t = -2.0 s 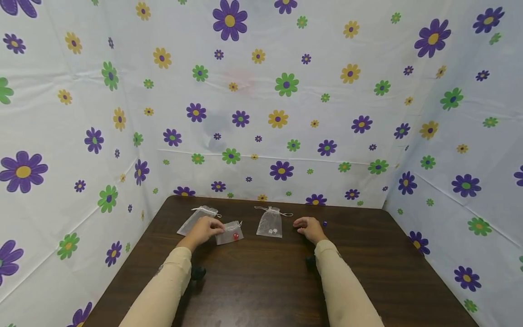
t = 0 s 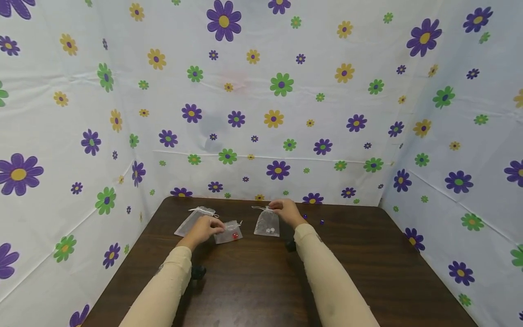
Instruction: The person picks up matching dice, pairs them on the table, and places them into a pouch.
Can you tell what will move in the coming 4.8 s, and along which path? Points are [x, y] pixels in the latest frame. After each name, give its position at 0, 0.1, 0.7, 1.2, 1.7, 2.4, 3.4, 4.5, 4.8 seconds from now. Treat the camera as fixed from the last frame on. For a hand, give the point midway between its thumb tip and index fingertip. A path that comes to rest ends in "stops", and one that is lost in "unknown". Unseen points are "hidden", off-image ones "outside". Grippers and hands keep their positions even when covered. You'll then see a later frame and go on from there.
left hand: [222, 232] [222, 232] [222, 231] [222, 231] [222, 231] [220, 231] [217, 221] [217, 211] [217, 210]
right hand: [271, 210] [267, 208] [244, 208] [228, 209] [221, 211] [234, 228] [235, 217] [236, 209] [237, 208]

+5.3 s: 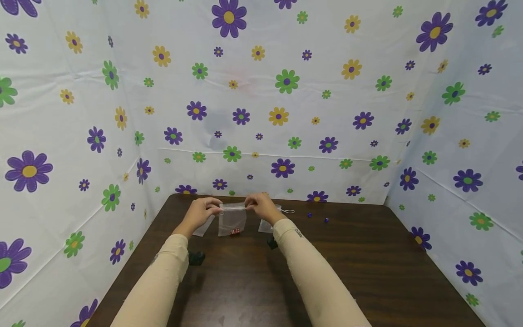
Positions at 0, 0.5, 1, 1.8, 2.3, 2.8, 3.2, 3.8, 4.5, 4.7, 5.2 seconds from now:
empty sheer drawstring pouch: [203, 225] [203, 225] [203, 225] [203, 225] [203, 225] [203, 225] [203, 225] [203, 225] [203, 225] [201, 206] [202, 198]
left hand: [220, 209] [217, 211] [216, 213] [215, 213] [215, 211] [214, 211] [212, 211] [202, 211] [187, 218] stops
right hand: [244, 209] [249, 208] [252, 208] [255, 207] [257, 203] [256, 204] [255, 206] [243, 208] [219, 219] [213, 224] [206, 226]

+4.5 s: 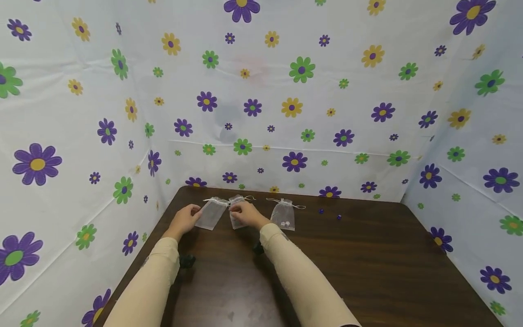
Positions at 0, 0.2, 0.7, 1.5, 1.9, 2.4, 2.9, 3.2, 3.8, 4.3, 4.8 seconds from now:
empty sheer drawstring pouch: [211, 214] [210, 213] [211, 213] [208, 218] [205, 219] [209, 209] [206, 222] stops
left hand: [197, 212] [197, 213] [198, 210] [199, 219] [198, 218] [197, 213] [194, 229] [193, 234] [193, 235] [193, 226] [198, 222]
right hand: [229, 214] [222, 219] [216, 221] [220, 216] [217, 219] [218, 210] [218, 227] stops

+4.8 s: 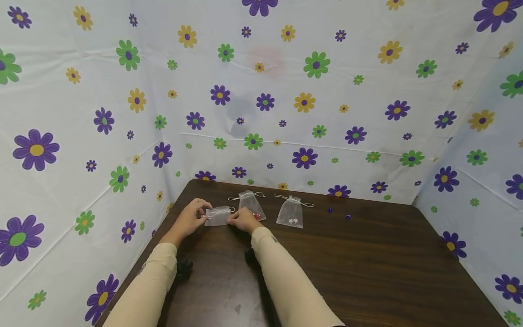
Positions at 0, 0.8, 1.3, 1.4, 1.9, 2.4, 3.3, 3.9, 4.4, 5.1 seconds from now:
blue die: [330, 210] [330, 210] [330, 210] [330, 210] [330, 210] [330, 210] [326, 208] [324, 208] [306, 210] [308, 213]
right hand: [226, 224] [226, 224] [225, 225] [225, 225] [239, 209] [291, 196] [330, 209] [323, 209] [307, 212] [313, 206]

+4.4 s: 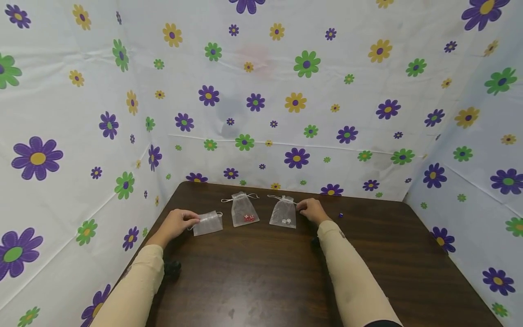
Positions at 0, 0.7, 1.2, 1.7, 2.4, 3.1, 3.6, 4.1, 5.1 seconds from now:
blue die: [341, 215] [341, 215] [342, 215] [343, 214] [339, 214] [315, 211] [306, 212] hidden hidden
right hand: [300, 212] [305, 207] [334, 206] [342, 214] [341, 217] [317, 210] [306, 215] [303, 213] [298, 213]

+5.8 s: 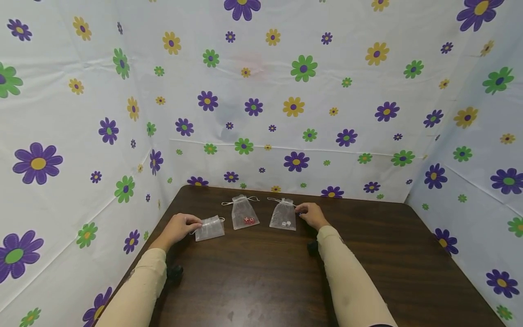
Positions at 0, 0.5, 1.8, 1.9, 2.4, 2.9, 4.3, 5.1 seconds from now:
right hand: [299, 215] [300, 211] [274, 195] [273, 195] [264, 195] [255, 194] [235, 197] [220, 201]

